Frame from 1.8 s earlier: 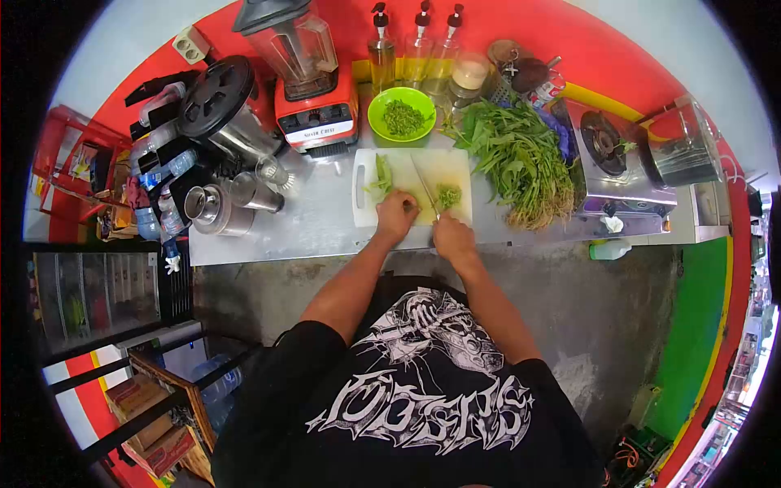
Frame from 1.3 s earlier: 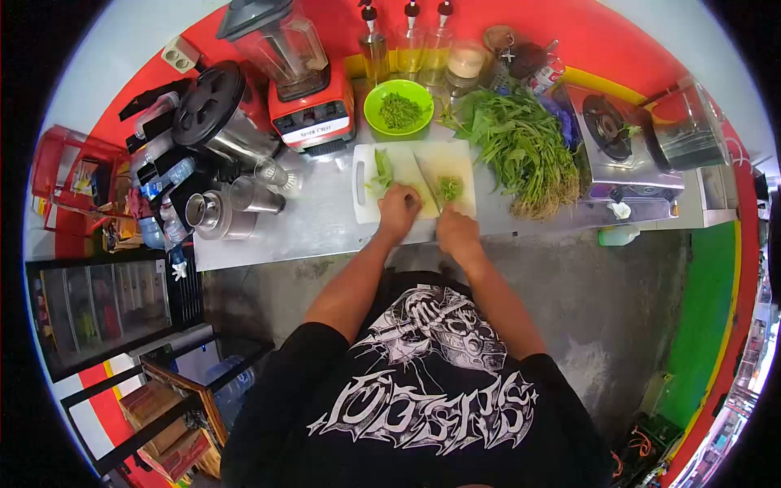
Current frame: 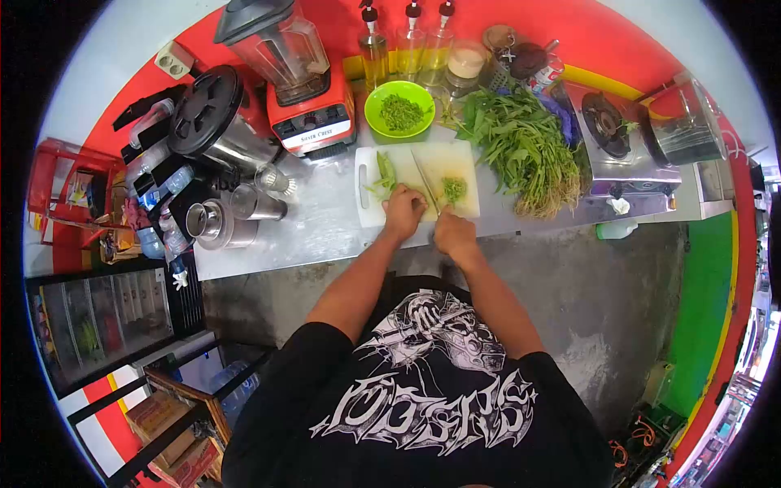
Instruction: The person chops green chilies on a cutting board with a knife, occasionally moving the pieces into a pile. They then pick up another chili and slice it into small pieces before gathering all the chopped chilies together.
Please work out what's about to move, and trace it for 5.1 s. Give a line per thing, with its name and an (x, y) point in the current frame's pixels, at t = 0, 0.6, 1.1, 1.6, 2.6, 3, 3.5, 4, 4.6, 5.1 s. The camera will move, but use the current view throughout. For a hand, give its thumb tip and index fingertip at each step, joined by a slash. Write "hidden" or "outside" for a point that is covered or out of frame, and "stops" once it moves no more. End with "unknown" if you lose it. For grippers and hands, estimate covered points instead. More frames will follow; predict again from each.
kitchen knife: (428, 187) (429, 193) (427, 191) (427, 192) (429, 195) (450, 189) (439, 188) (435, 188) (432, 188) (429, 184)
right hand: (442, 227)/(449, 217) (442, 228)/(446, 219) (443, 228)/(448, 219) (438, 228)/(442, 220) (438, 227)/(448, 225) (457, 219)/(465, 218) (448, 219)/(457, 218) stops

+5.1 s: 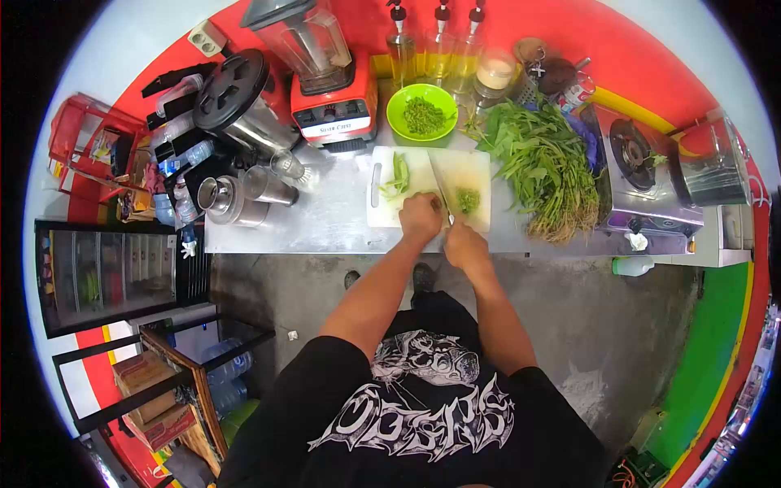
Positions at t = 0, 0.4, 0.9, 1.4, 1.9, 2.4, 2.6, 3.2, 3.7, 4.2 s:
kitchen knife: (442, 192) (441, 193) (441, 192) (441, 195) (440, 196) (457, 197) (462, 200) (464, 203) (461, 201) (461, 215)
green chili: hidden hidden hidden hidden hidden (399, 175) (399, 175) (399, 175) (388, 170) (377, 169)
left hand: (436, 206)/(437, 203) (434, 206)/(435, 198) (436, 206)/(436, 204) (434, 209)/(434, 207) (414, 216)/(414, 214) (394, 204)/(394, 200) (383, 203)/(380, 191) (389, 205)/(385, 200) (397, 182)/(397, 179) (373, 163)/(366, 157)
right hand: (451, 230)/(460, 222) (449, 233)/(458, 224) (444, 232)/(454, 226) (442, 233)/(453, 228) (441, 232)/(451, 227) (463, 234)/(475, 229) (474, 236)/(482, 229) (481, 240)/(487, 239) (479, 238)/(487, 234) (483, 245)/(488, 235)

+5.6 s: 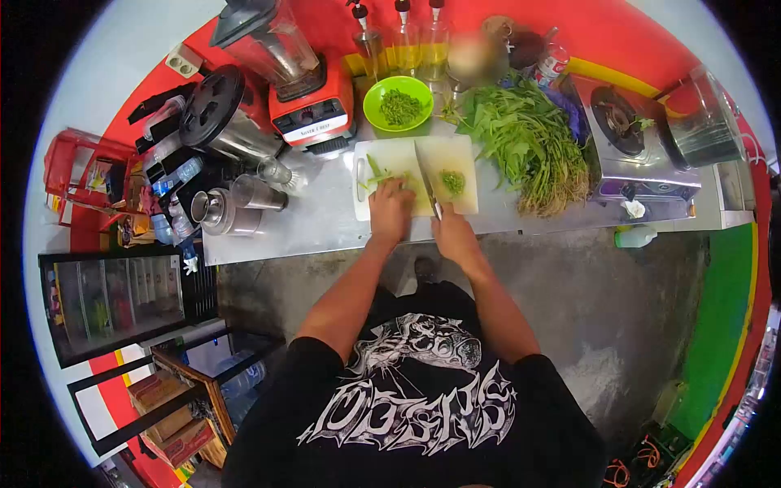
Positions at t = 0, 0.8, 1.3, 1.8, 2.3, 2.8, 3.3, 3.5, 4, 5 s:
green chili: (400, 178) (399, 192) (406, 192) (413, 199) stops
left hand: (407, 202)/(411, 191) (410, 201)/(394, 197) (408, 199)/(403, 182) (411, 198)/(415, 195) (411, 198)/(414, 195) (409, 199)/(414, 195) (410, 200)/(413, 196) (410, 199)/(413, 195) (407, 196)/(411, 193) (410, 199)/(407, 197)

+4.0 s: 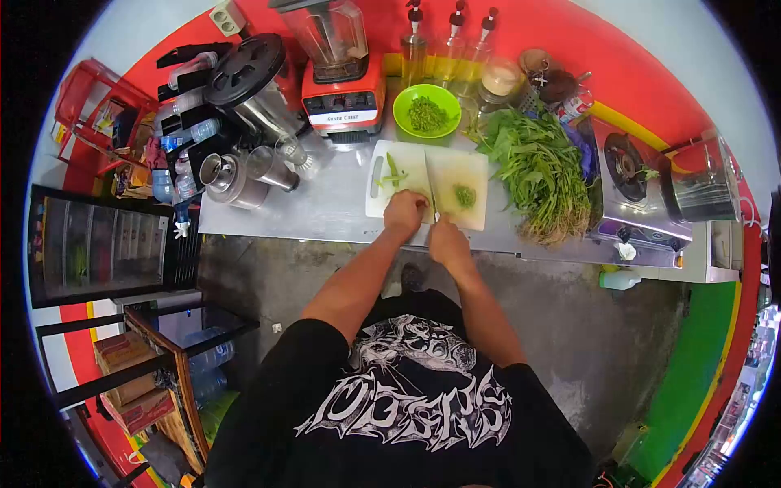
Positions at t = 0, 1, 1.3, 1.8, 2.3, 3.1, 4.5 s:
kitchen knife: (431, 188) (430, 187) (451, 190) (445, 193) (439, 190) stops
left hand: (420, 202)/(424, 199) (422, 205)/(419, 202) (423, 205)/(417, 202) (436, 207)/(435, 204) (431, 207)/(430, 202) (421, 212)/(429, 210) (421, 221)/(427, 207)
right hand: (437, 228)/(443, 222) (429, 224)/(438, 221) (451, 225)/(460, 224) (445, 225)/(456, 219) (438, 226)/(449, 223) stops

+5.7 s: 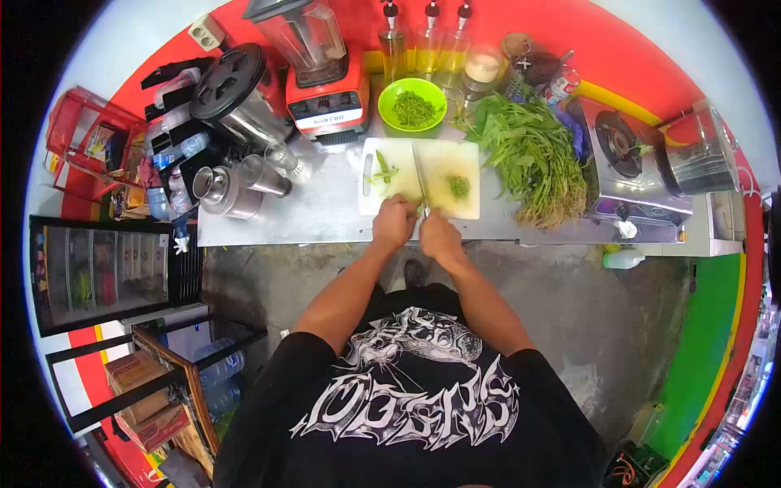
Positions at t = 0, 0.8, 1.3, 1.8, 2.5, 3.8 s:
kitchen knife: (421, 182) (441, 184) (437, 184) (432, 192) (432, 192) (427, 186)
left hand: (415, 214)/(419, 199) (416, 214)/(416, 201) (422, 200)/(431, 191) stops
right hand: (426, 221)/(436, 217) (444, 219)/(453, 217) (443, 214)/(453, 211) (445, 225)/(449, 221) (445, 230)/(450, 222) (439, 228)/(444, 216)

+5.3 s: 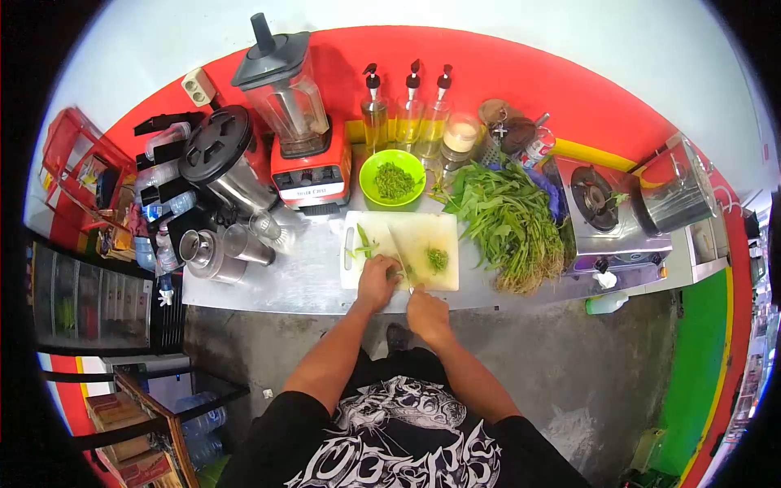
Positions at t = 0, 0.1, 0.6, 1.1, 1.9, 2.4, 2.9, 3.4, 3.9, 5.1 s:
kitchen knife: (403, 261) (401, 262) (398, 257) (398, 261) (396, 259) (395, 261) (391, 260) (393, 261) (418, 254) (408, 257)
left hand: (398, 276)/(399, 266) (398, 276)/(398, 266) (398, 277)/(397, 271) (393, 274)/(397, 270) (392, 276)/(394, 269) (392, 277)/(391, 272) (391, 277)/(386, 273) (387, 279)/(385, 275) (382, 288)/(390, 273) (395, 274)/(399, 275)

